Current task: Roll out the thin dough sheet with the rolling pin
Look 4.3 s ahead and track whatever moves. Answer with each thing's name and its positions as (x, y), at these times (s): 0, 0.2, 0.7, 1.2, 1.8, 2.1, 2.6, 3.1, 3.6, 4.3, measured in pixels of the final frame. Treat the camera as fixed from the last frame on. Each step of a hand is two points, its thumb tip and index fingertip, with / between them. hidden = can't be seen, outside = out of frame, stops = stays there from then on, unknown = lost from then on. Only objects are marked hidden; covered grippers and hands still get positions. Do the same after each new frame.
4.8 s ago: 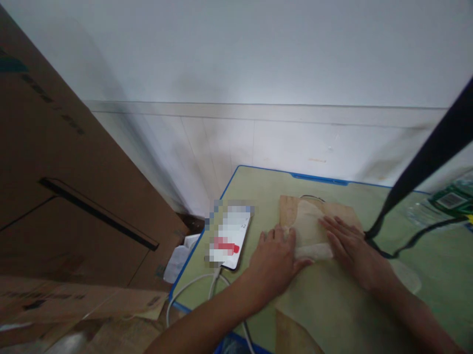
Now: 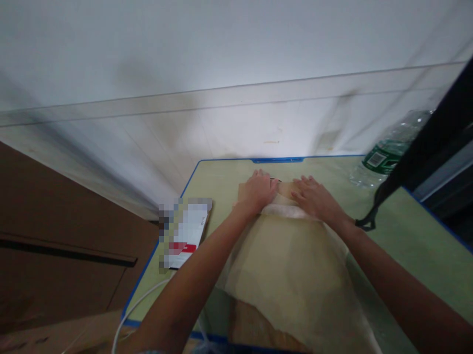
wooden rolling pin: (282, 210) (284, 217) (292, 252) (294, 290) (294, 323) (292, 282) (296, 240) (294, 214) (298, 206) (293, 198)
left hand: (276, 179)/(269, 181) (279, 193)/(268, 185) (283, 250)/(276, 230) (287, 303)/(276, 269) outside/(275, 293) (295, 291)/(278, 244) (295, 208)/(283, 197) (310, 178)/(298, 179) (301, 176)/(297, 179) (287, 178)/(278, 181)
right hand: (293, 194)/(292, 183) (295, 205)/(294, 192) (310, 255)/(305, 239) (330, 315)/(320, 281) outside/(325, 307) (319, 304)/(315, 265) (321, 249)/(315, 227) (314, 225)/(313, 209) (311, 190)/(305, 180) (298, 179)/(298, 177)

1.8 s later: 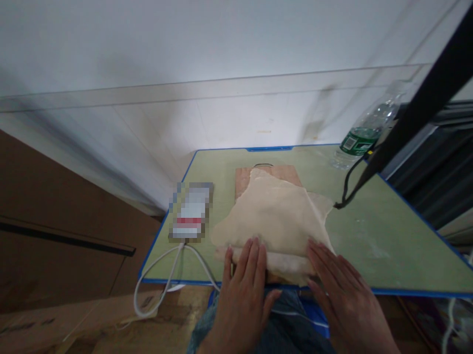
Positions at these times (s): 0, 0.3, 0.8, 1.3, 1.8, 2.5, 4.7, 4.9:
wooden rolling pin: (282, 264) (281, 238) (285, 210) (283, 191) (287, 186) (283, 180) (256, 152) (252, 142)
left hand: (278, 286)/(267, 246) (283, 244)/(270, 212) (283, 184)/(273, 177) (296, 161)/(287, 163) (289, 159)/(286, 163) (277, 161)/(270, 165) (261, 174)/(254, 172) (264, 170)/(253, 168)
right hand: (311, 280)/(305, 248) (302, 250)/(299, 224) (303, 212)/(299, 199) (299, 197)/(298, 185) (298, 172)/(293, 165) (287, 164)/(287, 163) (294, 183)/(290, 184) (300, 182)/(300, 176)

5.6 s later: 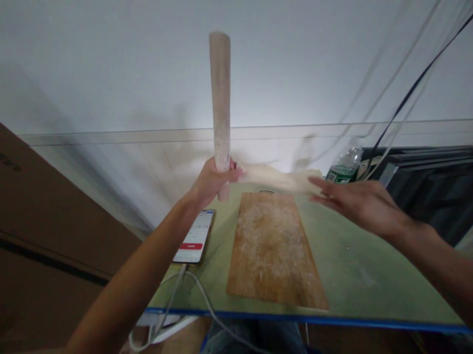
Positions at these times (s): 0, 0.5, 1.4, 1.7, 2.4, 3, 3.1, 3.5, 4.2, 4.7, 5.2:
wooden rolling pin: (221, 116) (231, 186) (259, 218) (253, 208) (252, 205) (262, 216) (262, 216) (261, 217) (266, 220) (272, 232) (268, 217)
thin dough sheet: (279, 180) (276, 237) (276, 237) (276, 237) (276, 237) (280, 236) (280, 235) (280, 235) (288, 244) (283, 254) (283, 254)
left hand: (247, 172)/(231, 170) (239, 213)/(232, 213) (258, 227)/(251, 215) (255, 215)/(246, 207) (247, 199)/(240, 201) (251, 223)/(251, 215) (250, 222)/(250, 216) (251, 224)/(249, 218) (255, 225)/(253, 221) (266, 236)/(265, 221) (266, 210)/(258, 201)

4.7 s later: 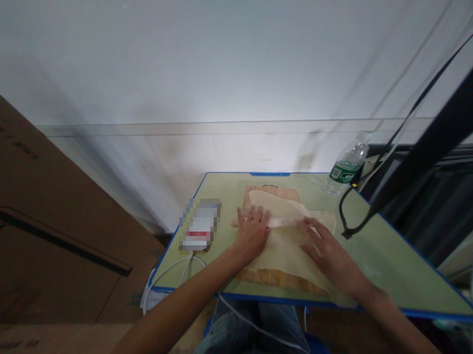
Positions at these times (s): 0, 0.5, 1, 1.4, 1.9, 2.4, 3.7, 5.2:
wooden rolling pin: (275, 222) (272, 209) (268, 200) (268, 196) (267, 193) (269, 200) (286, 214) (291, 195)
left hand: (269, 226)/(269, 212) (270, 202)/(262, 194) (266, 182)/(258, 187) (265, 171)/(258, 181) (266, 167)/(259, 175) (265, 183)/(258, 188) (286, 192)/(280, 191) (297, 172)/(294, 177)
right hand: (304, 242)/(299, 224) (279, 212)/(279, 195) (273, 192)/(273, 187) (273, 181)/(273, 184) (276, 177)/(278, 179) (280, 192)/(281, 189) (286, 221)/(293, 205) (296, 190)/(291, 186)

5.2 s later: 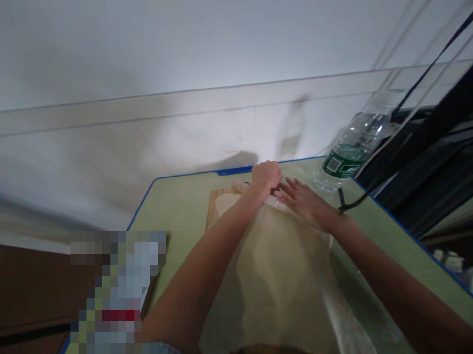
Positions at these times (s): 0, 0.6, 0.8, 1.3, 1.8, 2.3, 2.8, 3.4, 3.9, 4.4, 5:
wooden rolling pin: (273, 202) (269, 224) (268, 231) (259, 269) (240, 302) (231, 284) (217, 277) (211, 264) (243, 283) (242, 270) (222, 272)
right hand: (280, 197)/(273, 189) (278, 221)/(282, 206) (275, 241)/(281, 222) (279, 288)/(273, 266) (277, 306)/(255, 280) (237, 266)/(226, 239) (195, 249)/(188, 230) (182, 232)/(179, 216) (256, 268)/(243, 239) (245, 250)/(228, 228) (195, 250)/(182, 231)

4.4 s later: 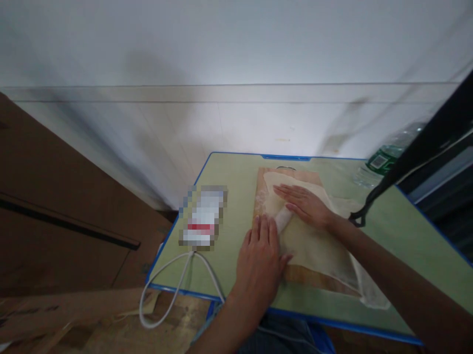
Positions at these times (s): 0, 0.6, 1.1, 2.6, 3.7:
wooden rolling pin: (282, 218) (268, 215) (259, 215) (274, 205) (284, 209)
left hand: (282, 252)/(272, 219) (268, 249)/(265, 213) (259, 241)/(253, 217) (283, 228)/(283, 207) (317, 250)/(303, 224)
right hand: (285, 207)/(273, 190) (248, 199)/(236, 186) (225, 194)/(216, 179) (249, 191)/(237, 184) (271, 188)/(262, 182)

